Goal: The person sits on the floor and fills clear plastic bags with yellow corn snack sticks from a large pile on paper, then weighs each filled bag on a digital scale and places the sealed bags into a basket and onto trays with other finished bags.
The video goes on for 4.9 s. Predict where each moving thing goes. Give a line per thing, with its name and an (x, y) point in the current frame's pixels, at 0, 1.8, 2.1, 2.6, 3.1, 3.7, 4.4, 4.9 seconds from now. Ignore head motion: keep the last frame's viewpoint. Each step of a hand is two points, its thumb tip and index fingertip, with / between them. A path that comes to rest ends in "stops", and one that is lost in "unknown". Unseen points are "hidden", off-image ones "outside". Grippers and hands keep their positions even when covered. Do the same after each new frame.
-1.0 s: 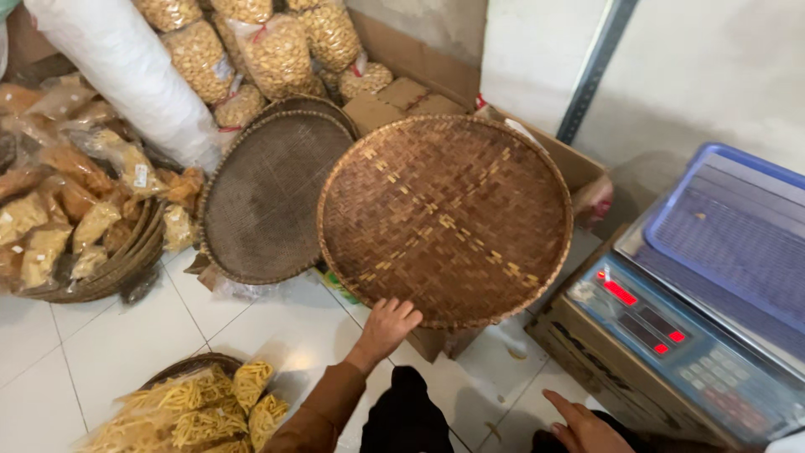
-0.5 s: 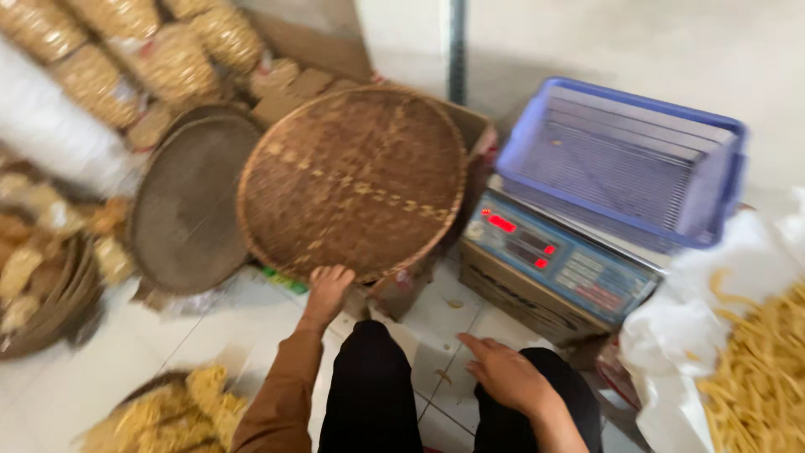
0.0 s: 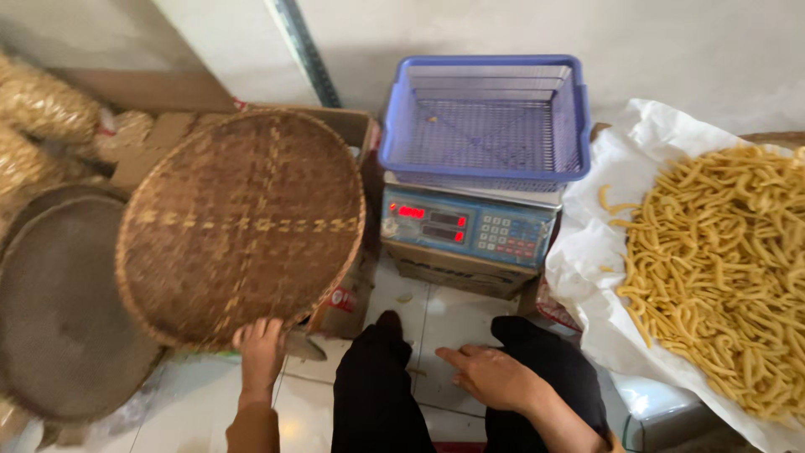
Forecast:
round brown woven bamboo tray: (243, 228) (244, 223) (242, 226) (241, 223) (343, 195) stops
left hand: (285, 329)/(281, 318) (298, 358)/(285, 350) (299, 348)/(283, 341) (296, 314)/(280, 310) (531, 288)/(528, 277) (645, 306)/(637, 294) (664, 361)/(660, 347) (646, 349)/(660, 343)
right hand: (456, 380)/(442, 349) (499, 204)/(500, 177) (498, 203)/(497, 179) (504, 203)/(505, 171) (754, 451)/(762, 440) (642, 373)/(647, 361) (636, 385)/(648, 383) (628, 374)/(652, 372)

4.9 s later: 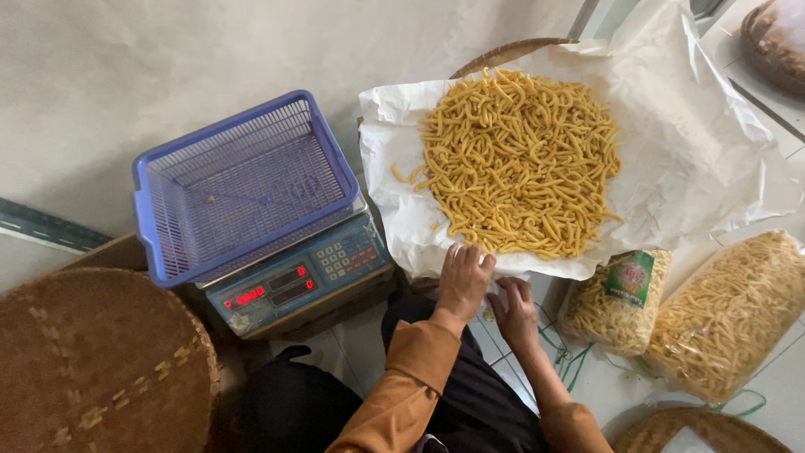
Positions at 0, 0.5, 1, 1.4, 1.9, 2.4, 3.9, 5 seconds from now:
small clear plastic bag: hidden hidden hidden hidden (516, 265) (554, 279) (533, 235) (532, 229)
left hand: (485, 270)/(489, 260) (492, 260)/(494, 249) (495, 259)/(496, 249) (499, 262)/(501, 251) (498, 257)/(500, 247) (528, 282)/(520, 273) (487, 197)/(507, 189) (511, 207)/(526, 208)
right hand: (490, 293)/(501, 280) (479, 304)/(483, 276) (493, 294)/(494, 290) (494, 292)/(496, 284) (500, 280)/(505, 276) (576, 269)/(585, 268) (490, 189)/(504, 193) (521, 160)/(545, 178)

